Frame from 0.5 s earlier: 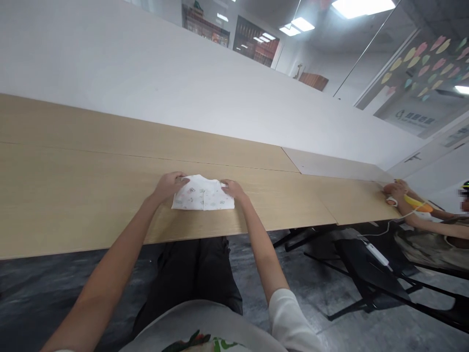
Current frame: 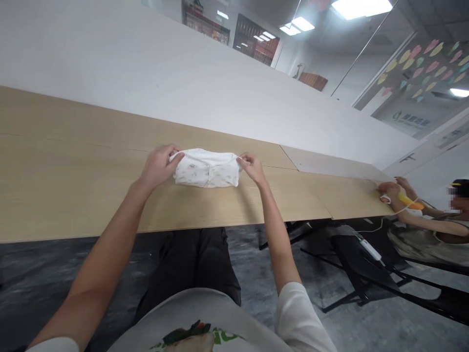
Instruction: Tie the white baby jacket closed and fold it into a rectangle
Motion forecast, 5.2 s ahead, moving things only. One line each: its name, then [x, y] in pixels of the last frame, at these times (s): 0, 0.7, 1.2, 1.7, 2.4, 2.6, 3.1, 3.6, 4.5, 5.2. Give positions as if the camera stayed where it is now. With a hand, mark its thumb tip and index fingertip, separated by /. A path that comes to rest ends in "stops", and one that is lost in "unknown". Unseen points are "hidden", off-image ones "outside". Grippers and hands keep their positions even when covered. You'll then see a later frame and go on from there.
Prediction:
white patterned baby jacket: [207, 168] [207, 204] [210, 207] [201, 208] [201, 202] [201, 202] [204, 199] stops
left hand: [184, 153]/[180, 155] [188, 183]/[183, 183] [156, 186]/[162, 179] [145, 181]/[141, 176] [140, 174]/[134, 174] [177, 177]/[175, 176] [204, 179]/[204, 181] [204, 181]/[204, 182] [205, 179]/[206, 182] [205, 183]/[203, 187]
right hand: [237, 157]/[238, 161] [226, 179]/[237, 182] unknown

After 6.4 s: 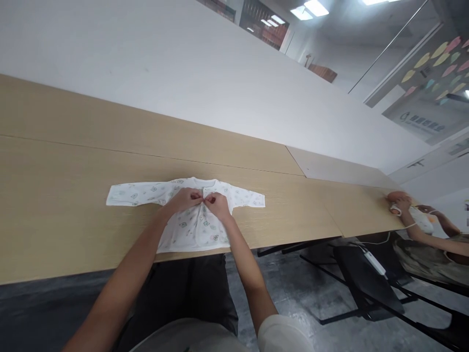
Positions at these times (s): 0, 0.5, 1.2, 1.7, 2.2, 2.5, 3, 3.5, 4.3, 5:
left hand: [203, 199]/[202, 201] [201, 200]/[201, 201] [203, 199]/[202, 201] [200, 216]/[197, 221] [199, 217]/[199, 218] [199, 216]/[198, 219] [200, 216]/[200, 218] [199, 218]/[200, 218] [195, 197]/[197, 199] [200, 189]/[203, 189]
right hand: [205, 201]/[204, 202] [206, 201]/[203, 200] [208, 199]/[207, 203] [204, 217]/[202, 219] [201, 218]/[202, 220] [203, 217]/[202, 220] [203, 217]/[202, 219] [204, 218]/[201, 219] [215, 203]/[217, 201] [202, 192]/[205, 190]

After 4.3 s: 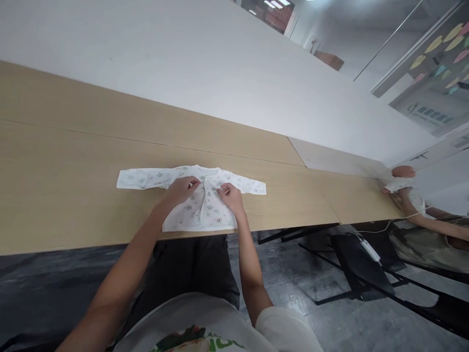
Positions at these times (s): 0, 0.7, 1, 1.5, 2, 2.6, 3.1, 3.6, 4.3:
left hand: [199, 183]/[200, 185] [203, 176]/[206, 177] [206, 177]/[207, 179] [206, 176]/[208, 177] [206, 176]/[208, 177] [203, 176]/[205, 177] [205, 175]/[207, 175] [204, 176]/[207, 174] [203, 185]/[200, 191]
right hand: [218, 189]/[219, 188] [204, 179]/[207, 178] [210, 179]/[208, 177] [210, 177]/[209, 174] [209, 177]/[207, 174] [209, 177]/[211, 176] [209, 176]/[212, 175] [210, 177]/[207, 176] [208, 189]/[208, 191]

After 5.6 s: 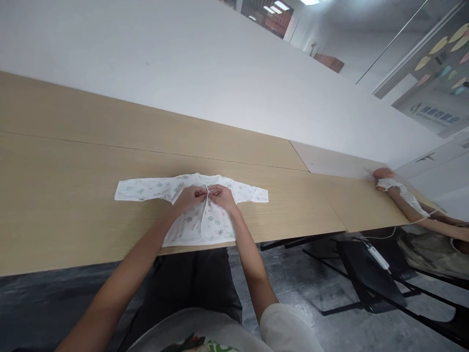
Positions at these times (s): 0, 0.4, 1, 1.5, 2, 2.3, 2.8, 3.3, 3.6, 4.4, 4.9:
left hand: [209, 195]/[209, 196] [208, 195]/[209, 198] [207, 196]/[206, 197] [208, 196]/[206, 197] [206, 196]/[207, 197] [204, 196]/[206, 194] [199, 209]/[201, 211] unknown
right hand: [209, 197]/[207, 192] [209, 198]/[207, 192] [209, 197]/[208, 197] [207, 197]/[209, 199] [209, 198]/[210, 197] [210, 195]/[208, 197] [202, 210]/[205, 211] [211, 210]/[208, 212] [212, 211]/[207, 206] stops

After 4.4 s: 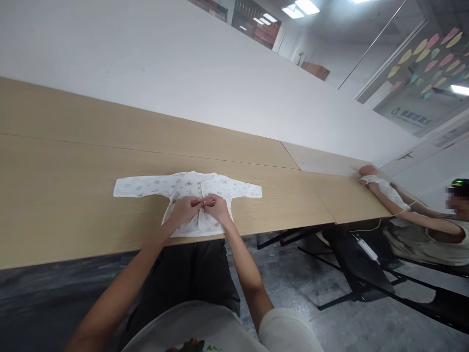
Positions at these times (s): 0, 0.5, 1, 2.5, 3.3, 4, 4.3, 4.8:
white patterned baby jacket: [198, 203] [198, 203] [198, 202] [198, 203] [200, 205] [197, 207] [200, 143] [203, 196]
left hand: [203, 203]/[203, 208] [202, 203]/[204, 204] [202, 204]/[203, 202] [198, 208]/[203, 199] [175, 187]/[176, 180] [169, 180]/[167, 173] [153, 134]/[141, 133] [135, 195]/[136, 193]
right hand: [204, 207]/[203, 202] [206, 207]/[204, 203] [207, 207]/[205, 203] [205, 208]/[202, 211] [226, 179]/[228, 179] [232, 189]/[235, 187] [249, 148]/[250, 153] [244, 208]/[241, 210]

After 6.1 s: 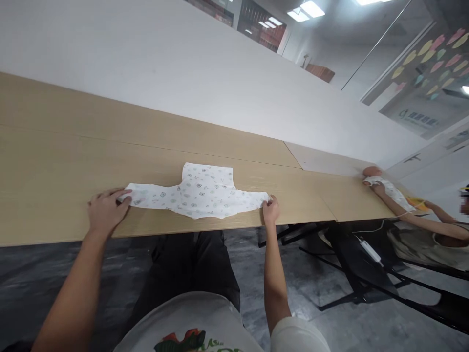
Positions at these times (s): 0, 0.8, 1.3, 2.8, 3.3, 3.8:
right hand: [266, 202]/[270, 196] [201, 200]/[198, 196] [202, 198]/[199, 196] [233, 201]/[228, 198] [233, 201]/[229, 198] [214, 185]/[209, 185]

